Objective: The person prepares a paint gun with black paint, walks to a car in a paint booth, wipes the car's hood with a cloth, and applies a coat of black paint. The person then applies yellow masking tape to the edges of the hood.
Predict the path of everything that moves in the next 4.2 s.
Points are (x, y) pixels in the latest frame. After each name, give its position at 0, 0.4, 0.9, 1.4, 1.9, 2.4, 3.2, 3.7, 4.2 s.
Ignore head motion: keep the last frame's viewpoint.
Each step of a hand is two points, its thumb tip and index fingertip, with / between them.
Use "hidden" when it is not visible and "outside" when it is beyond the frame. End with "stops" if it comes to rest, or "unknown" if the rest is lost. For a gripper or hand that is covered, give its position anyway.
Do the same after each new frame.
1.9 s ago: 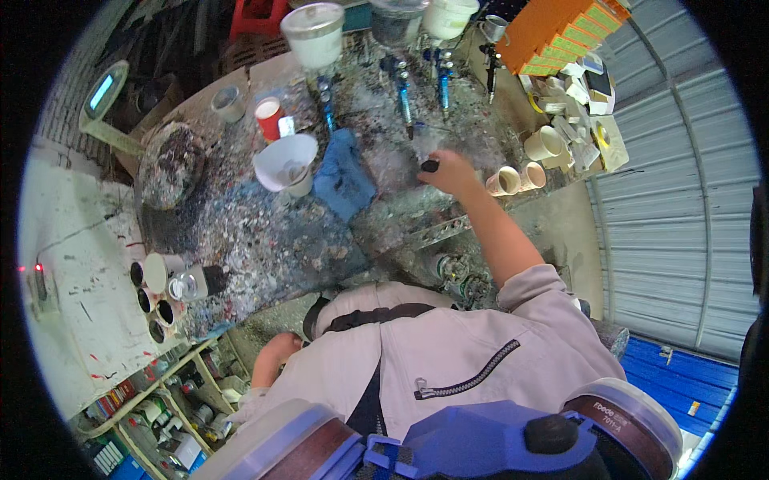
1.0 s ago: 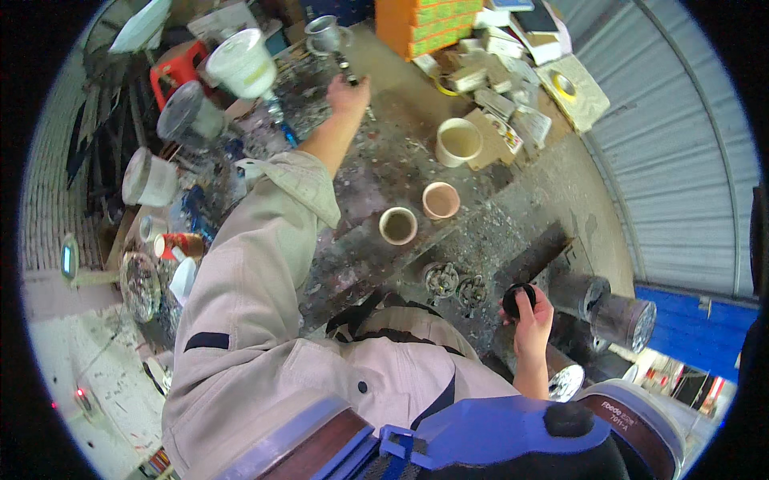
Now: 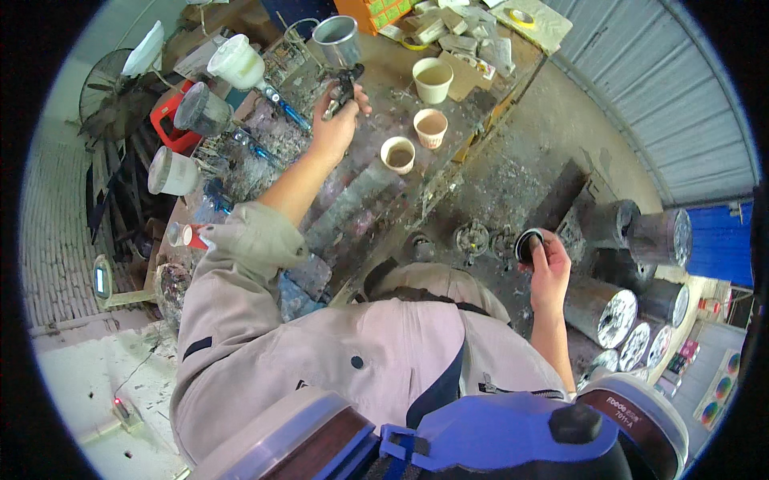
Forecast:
black round cup lid: (529, 246) (514, 323) (522, 416) (544, 477) outside outside (652, 466) (688, 421) hidden
black spray gun with metal cup: (344, 79) (403, 239) (488, 391) (541, 463) outside outside (645, 479) (684, 434) hidden
left hand: (357, 100)/(358, 88) (396, 242)/(409, 231) (466, 366)/(480, 366) (523, 437)/(533, 441) (540, 479)/outside outside (633, 478)/(639, 473) (670, 442)/(680, 429) (709, 379)/(710, 377)
right hand: (534, 240)/(529, 231) (517, 318)/(525, 304) (532, 416)/(541, 410) (546, 479)/(555, 467) outside outside (628, 478)/(637, 476) (672, 434)/(677, 430) (716, 389)/(716, 386)

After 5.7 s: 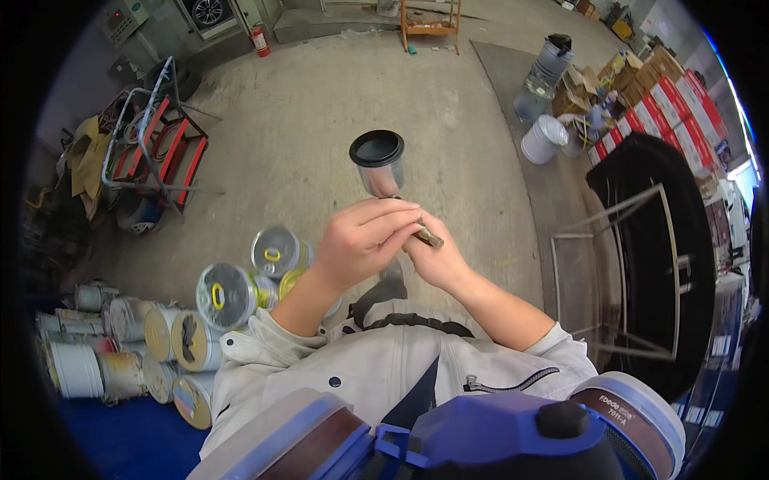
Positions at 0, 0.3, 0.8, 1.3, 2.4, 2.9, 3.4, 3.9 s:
black round cup lid: (376, 148) (397, 48) outside outside outside outside outside outside
black spray gun with metal cup: (390, 192) (399, 75) (381, 7) outside outside outside outside outside
left hand: (410, 226)/(417, 212) (418, 82)/(423, 63) outside outside outside outside outside outside
right hand: (401, 233)/(391, 215) (402, 104)/(397, 99) (383, 17)/(387, 16) outside outside outside outside outside

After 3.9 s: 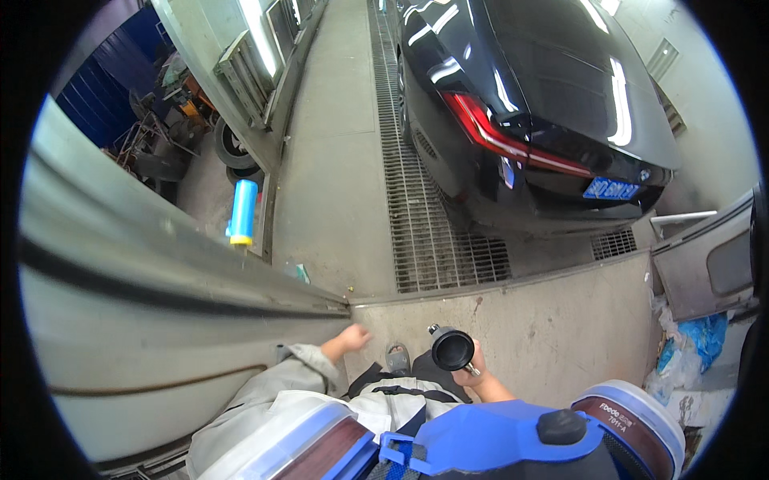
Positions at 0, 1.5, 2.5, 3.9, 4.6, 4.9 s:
black round cup lid: (453, 350) (338, 20) outside outside outside outside
black spray gun with metal cup: (454, 355) (340, 21) outside outside outside outside
left hand: (370, 337)/(367, 340) (292, 103)/(293, 107) (315, 24)/(314, 26) (326, 6)/(324, 9) outside outside
right hand: (448, 360)/(443, 345) (335, 25)/(332, 22) outside outside outside outside

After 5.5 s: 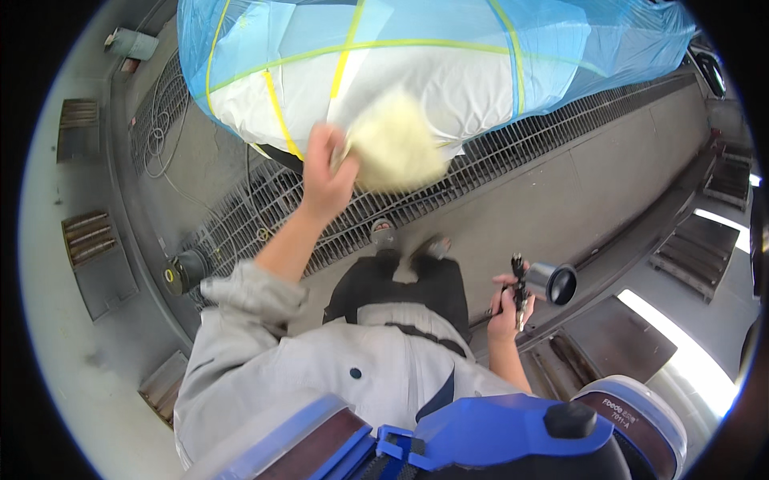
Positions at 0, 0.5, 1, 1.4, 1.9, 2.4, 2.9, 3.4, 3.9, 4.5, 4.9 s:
black round cup lid: (562, 286) (459, 313) (443, 289) (471, 296) (464, 308) (469, 314) (467, 340) (461, 301) (461, 243) (427, 208) (420, 202)
black spray gun with metal cup: (524, 286) (428, 314) (421, 283) (446, 290) (440, 296) (448, 296) (454, 314) (445, 282) (444, 245) (412, 224) (407, 219)
pale yellow wiping cloth: (394, 144) (260, 329) hidden hidden hidden (382, 235) hidden hidden hidden hidden (354, 272)
dark air hose with metal coupler: hidden (373, 239) (373, 239) (411, 214) (410, 212) (385, 250) (402, 275) (385, 280) (386, 265) (369, 276) (368, 273)
left hand: (349, 158)/(345, 147) (263, 324)/(264, 313) (375, 244)/(375, 240) (401, 213)/(404, 205) (405, 201)/(406, 201) (403, 241)/(406, 237) (418, 284)/(422, 277) (406, 280)/(406, 271) (406, 262)/(407, 270) (385, 265)/(388, 251) (360, 271)/(368, 266)
right hand: (507, 289)/(527, 262) (414, 319)/(423, 308) (411, 282)/(424, 274) (436, 289)/(449, 282) (429, 294)/(448, 285) (438, 295)/(452, 286) (451, 311)/(446, 309) (434, 276)/(439, 273) (434, 247)/(438, 243) (417, 225)/(408, 226) (412, 218)/(403, 223)

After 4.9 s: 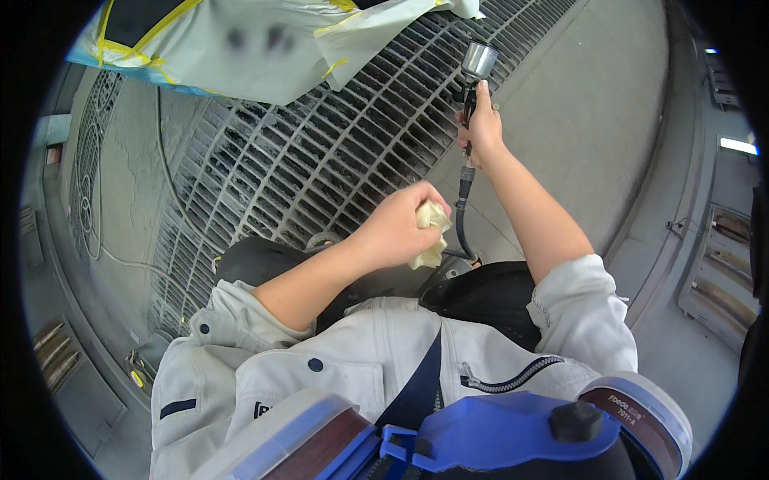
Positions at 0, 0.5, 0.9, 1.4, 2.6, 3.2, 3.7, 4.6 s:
black round cup lid: (485, 44) (499, 46) (494, 45) (490, 41) (497, 39) hidden hidden (665, 58)
black spray gun with metal cup: (472, 91) (484, 93) (481, 92) (479, 90) (488, 84) (644, 43) (643, 39) (612, 97)
pale yellow wiping cloth: (430, 230) (450, 245) (455, 232) (441, 211) (467, 211) outside hidden hidden
dark air hose with metal coupler: (460, 222) (472, 203) (475, 201) (475, 224) (484, 249) (502, 195) (511, 218) (528, 220)
left hand: (431, 233)/(442, 214) (461, 236)/(465, 215) (458, 237)/(458, 222) (445, 216)/(457, 209) (463, 196)/(482, 195) outside unknown
right hand: (484, 82)/(466, 108) (497, 85)/(479, 108) (493, 82)/(476, 107) (490, 79)/(474, 104) (499, 76)/(479, 100) (688, 71)/outside (689, 73)/(609, 0) (649, 121)/(589, 68)

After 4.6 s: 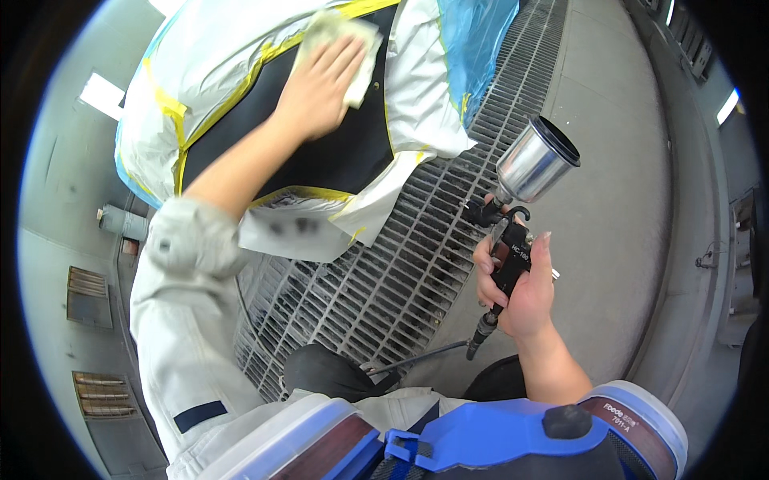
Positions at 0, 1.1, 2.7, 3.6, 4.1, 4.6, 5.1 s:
black round cup lid: (556, 139) (549, 151) (390, 162) (197, 237) (218, 209) (295, 220) (319, 220)
black spray gun with metal cup: (511, 224) (509, 240) (388, 250) (289, 328) (300, 306) (317, 312) (329, 307)
pale yellow wiping cloth: (341, 55) (333, 113) (269, 167) (372, 263) (192, 205) (188, 177) (184, 200)
dark air hose with metal coupler: (435, 352) (447, 343) (352, 353) (268, 360) (279, 367) (287, 397) (299, 408)
left hand: (344, 97)/(362, 52) (334, 155)/(355, 117) (291, 202)/(279, 166) (352, 272)/(378, 256) (214, 217)/(195, 197) (206, 177)/(184, 160) (192, 201)/(185, 187)
right hand: (549, 226)/(491, 206) (545, 239)/(491, 221) (411, 242)/(379, 235) (248, 371)/(312, 280) (277, 351)/(312, 261) (333, 329)/(307, 278) (349, 317)/(317, 280)

